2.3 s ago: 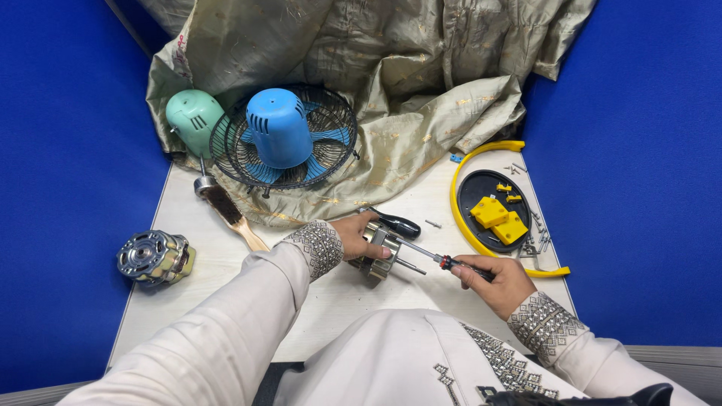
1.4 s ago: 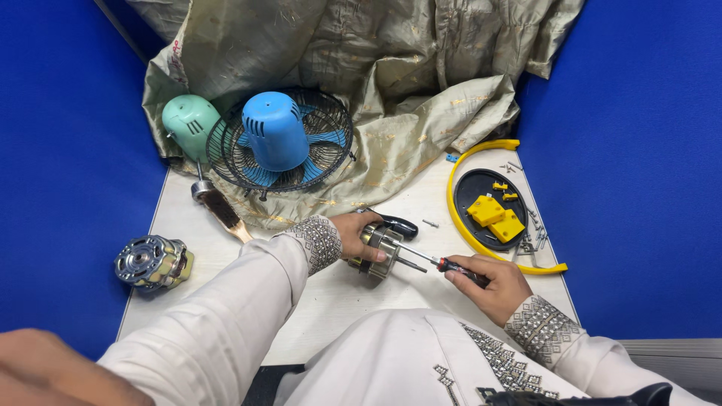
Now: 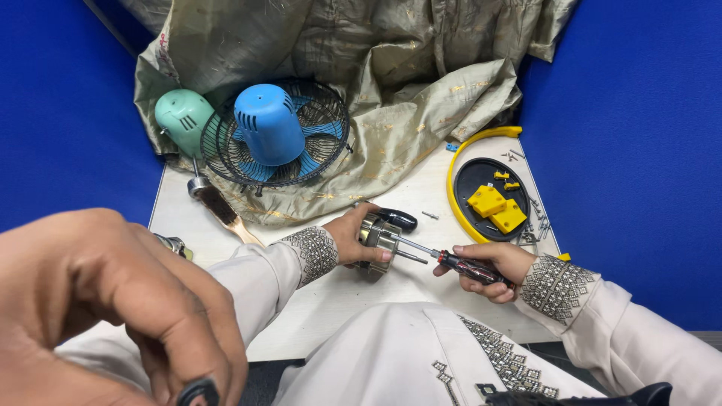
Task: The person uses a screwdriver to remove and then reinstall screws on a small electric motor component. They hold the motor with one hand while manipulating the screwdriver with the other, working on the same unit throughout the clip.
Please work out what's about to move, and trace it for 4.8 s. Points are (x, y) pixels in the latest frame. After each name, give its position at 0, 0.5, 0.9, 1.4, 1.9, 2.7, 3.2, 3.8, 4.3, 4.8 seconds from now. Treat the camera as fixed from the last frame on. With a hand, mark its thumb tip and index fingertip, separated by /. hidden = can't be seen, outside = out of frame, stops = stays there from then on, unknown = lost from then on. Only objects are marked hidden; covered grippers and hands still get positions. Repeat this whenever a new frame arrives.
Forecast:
right hand: (457, 248)/(438, 275) (445, 255)/(438, 279) (446, 258)/(439, 281) (444, 259)/(442, 273) (451, 258)/(446, 271) (454, 255)/(450, 268) (457, 253)/(452, 267) (458, 250)/(455, 267) (468, 248)/(455, 260) (464, 248)/(452, 262)

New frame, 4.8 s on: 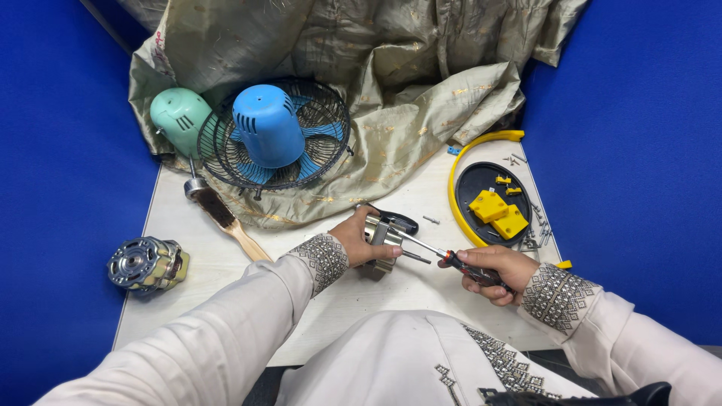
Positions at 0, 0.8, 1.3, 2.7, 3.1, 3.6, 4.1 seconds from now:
screwdriver with red and black handle: (452, 259) (452, 260) (439, 270) (432, 260) (435, 263) (435, 257) (437, 255)
left hand: (401, 255)/(375, 213) (397, 256)/(376, 215) (393, 269)/(361, 212) (387, 265)/(361, 217) (387, 264)/(357, 218) stops
right hand: (463, 252)/(451, 266) (466, 252)/(450, 267) (449, 264)/(434, 276) (432, 276)/(429, 248) (446, 256)/(434, 273) (445, 267)/(433, 249) (445, 274)/(442, 251)

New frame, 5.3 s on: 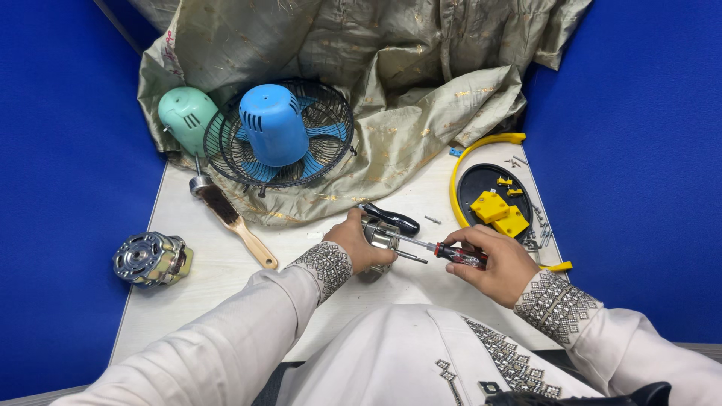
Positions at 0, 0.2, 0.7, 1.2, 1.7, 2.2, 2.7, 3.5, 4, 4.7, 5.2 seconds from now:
small silver electric motor with shaft: (381, 242) (382, 245) (386, 244) (389, 242) (390, 240) (385, 258) (385, 263) stops
screwdriver with red and black handle: (443, 250) (444, 255) (450, 256) (451, 250) (454, 242) (464, 257) (454, 270) hidden hidden hidden hidden
left hand: (394, 261)/(358, 215) (403, 264)/(362, 215) (415, 267)/(367, 213) (417, 258)/(370, 214) (419, 253)/(369, 212) (413, 265)/(363, 230) (400, 254)/(370, 228) (379, 237)/(377, 232) stops
right hand: (450, 272)/(449, 246) (450, 271)/(449, 252) (456, 275)/(453, 249) (455, 272)/(457, 243) (462, 262)/(464, 237) (465, 277)/(479, 254) (460, 289)/(468, 270) (395, 256)/(396, 244) stops

